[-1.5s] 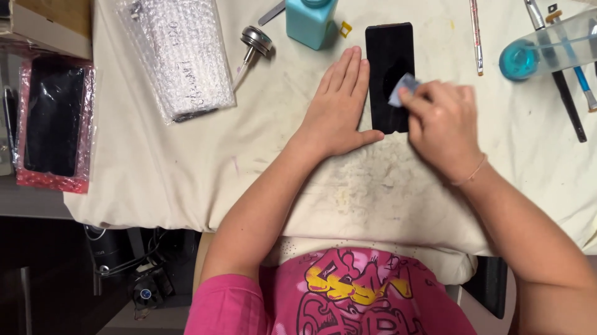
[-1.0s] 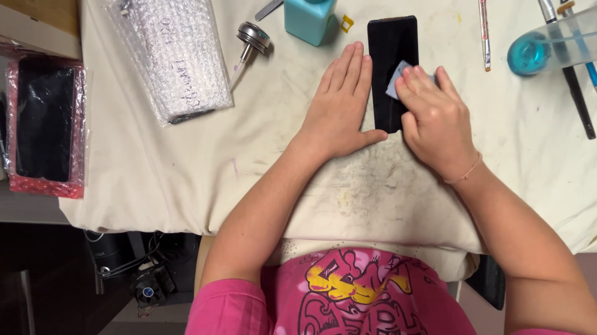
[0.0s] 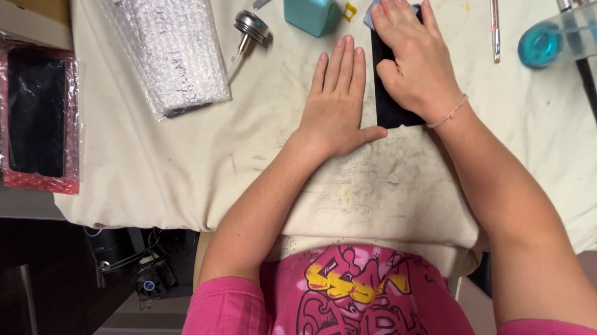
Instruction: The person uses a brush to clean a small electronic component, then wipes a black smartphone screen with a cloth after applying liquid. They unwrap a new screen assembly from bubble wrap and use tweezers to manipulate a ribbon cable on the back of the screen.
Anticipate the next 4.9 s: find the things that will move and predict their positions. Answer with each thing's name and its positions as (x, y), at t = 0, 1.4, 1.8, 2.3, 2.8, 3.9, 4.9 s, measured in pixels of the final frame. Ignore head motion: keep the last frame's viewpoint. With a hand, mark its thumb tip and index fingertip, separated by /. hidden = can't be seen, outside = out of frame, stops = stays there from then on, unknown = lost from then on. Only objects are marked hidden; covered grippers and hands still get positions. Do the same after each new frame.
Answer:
small blue-grey cleaning cloth: (376, 14) (388, 90) (389, 103) (392, 118) hidden hidden hidden
left hand: (388, 133)/(359, 50) (386, 151)/(360, 51) (387, 151)/(361, 51) (390, 146)/(361, 52) (389, 143)/(361, 51) (391, 131)/(361, 51) (389, 131)/(361, 51)
right hand: (392, 65)/(371, 10) (406, 136)/(382, 89) (397, 70)/(394, 51) (412, 160)/(389, 117) unknown

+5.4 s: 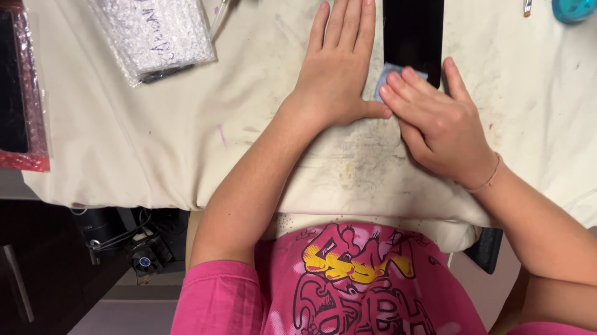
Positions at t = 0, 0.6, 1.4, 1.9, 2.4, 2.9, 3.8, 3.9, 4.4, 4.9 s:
small blue-grey cleaning cloth: (394, 82) (427, 55) (410, 70) (399, 80) (423, 74) (452, 67) outside outside (411, 31) (440, 46)
bubble wrap sleeve with handwriting: (154, 25) (154, 25) (154, 25) (154, 25) (154, 25) (154, 25) (154, 25) (154, 25) (154, 25) outside
left hand: (391, 112)/(371, 1) (390, 120)/outside (390, 118)/outside (393, 118)/outside (390, 118)/outside (391, 119)/outside (376, 123)/(358, 21) (365, 118)/(339, 83) outside outside
right hand: (403, 111)/(382, 90) (447, 48)/outside (430, 11)/(435, 9) (413, 143)/(385, 90) (399, 19)/(398, 1) (425, 125)/(428, 59) (395, 8)/outside (381, 21)/outside (390, 83)/(388, 24) (408, 73)/(401, 23)

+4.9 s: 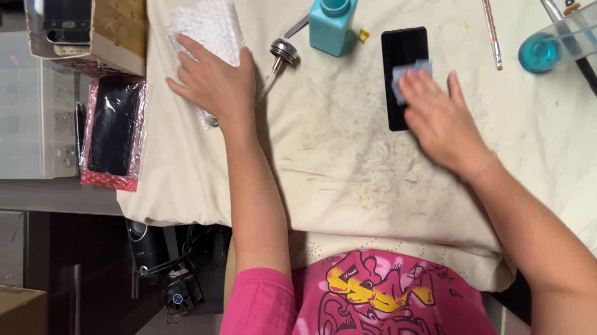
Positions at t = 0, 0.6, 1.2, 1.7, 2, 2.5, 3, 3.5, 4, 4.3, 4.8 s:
small blue-grey cleaning cloth: (410, 78) (413, 23) (403, 116) (454, 105) (470, 127) stops
black phone screen with short orange ribbon cable: (408, 79) (408, 79) (408, 79) (408, 79) (410, 72) (472, 58) (480, 62) (497, 35) (466, 95) (452, 113) (428, 132)
bubble wrap sleeve with handwriting: (210, 47) (199, 25) (176, 40) (223, 64) (226, 57) (266, 79) (347, 60) (356, 64) (355, 84) (351, 106) (375, 125)
left hand: (243, 51)/(176, 38) (213, 16)/(145, 28) (238, 40)/(126, 50) (249, 53)/(164, 57) (289, 56)/(190, 48) (332, 98)/(225, 52) (346, 77)/(330, 32) (374, 91)/(358, 28) (376, 116)/(380, 34) (391, 138)/(411, 57) (398, 159)/(436, 79)
right hand: (406, 108)/(399, 77) (403, 51)/(398, 22) (403, 158)/(389, 120) (449, 100)/(450, 81) (398, 105)/(436, 63) (493, 77)/(478, 73) (461, 77)/(500, 58) (490, 64)/(520, 24) (466, 106)/(469, 72) (458, 118)/(455, 86) (444, 107)/(446, 100)

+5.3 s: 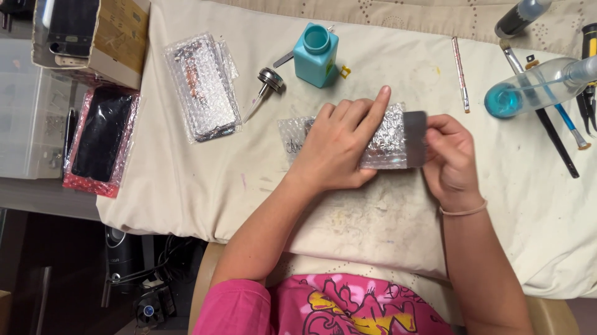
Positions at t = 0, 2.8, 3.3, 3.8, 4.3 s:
black phone screen with short orange ribbon cable: (373, 140) (105, 144) stops
bubble wrap sleeve with handwriting: (343, 140) (105, 144) stops
plain bubble wrap sleeve: (202, 87) hidden (196, 94) (174, 111) (251, 117)
phone screen with grey back and long folded orange ribbon cable: (203, 87) hidden (196, 94) (174, 111) (251, 111)
left hand: (373, 166)/(386, 91) (239, 85)/(214, 95) (214, 98)/(171, 92) (167, 108)/(154, 70) (266, 142)/(285, 93)
right hand: (429, 133)/(424, 123) (372, 151)/(364, 153) (360, 165)/(353, 165) (370, 160)/(364, 162) (458, 139)/(463, 162)

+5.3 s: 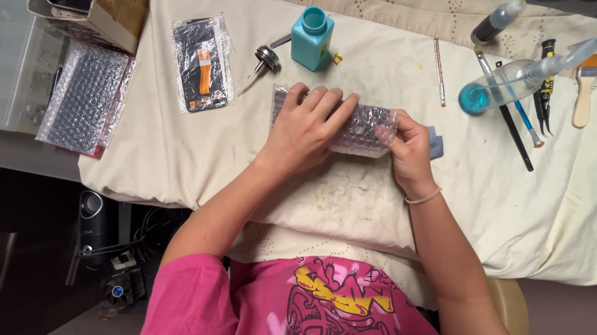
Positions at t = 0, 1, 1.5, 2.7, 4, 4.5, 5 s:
small blue-grey cleaning cloth: (435, 144) (435, 144) (435, 144) (430, 156) hidden (518, 182) (518, 182)
plain bubble wrap sleeve: (336, 123) (247, 66) (171, 70) (160, 87) stops
phone screen with grey back and long folded orange ribbon cable: (338, 123) (387, 87) (405, 89) (380, 123) (378, 117) stops
straight black tweezers: (283, 41) (283, 41) (283, 41) (283, 41) (283, 41) (285, 44) outside
curved-tip black tweezers: (542, 107) (542, 107) (542, 107) (542, 107) hidden hidden (568, 123)
left hand: (327, 122)/(357, 93) (257, 102)/(232, 41) (226, 96)/(153, 14) (364, 140)/(354, 95) (287, 61)/(276, 39) (274, 52)/(271, 50) (235, 37)/(241, 38)
right hand: (375, 126)/(375, 124) (426, 103)/(427, 102) (398, 113)/(428, 99) (434, 157)/(433, 147) unknown

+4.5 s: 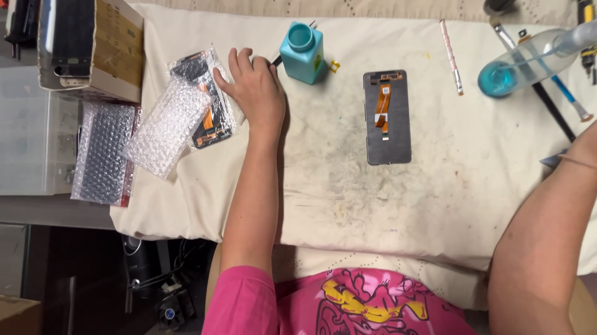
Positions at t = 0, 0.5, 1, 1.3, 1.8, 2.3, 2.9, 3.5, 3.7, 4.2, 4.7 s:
straight black tweezers: (279, 59) (238, 24) (177, 50) (224, 28) (275, 110) (340, 107) (358, 108) (360, 117) stops
curved-tip black tweezers: hidden outside (478, 109) (469, 109) (460, 117) (457, 121) (454, 116) (435, 121) stops
left hand: (269, 69)/(266, 68) (227, 66)/(234, 65) (215, 70)/(224, 66) (244, 68)/(233, 44) (305, 97)/(324, 85) (345, 129)/(363, 125) (359, 110)/(355, 108) (354, 118)/(348, 122) (354, 117)/(348, 121) (353, 118)/(349, 122) (358, 115)/(354, 119)

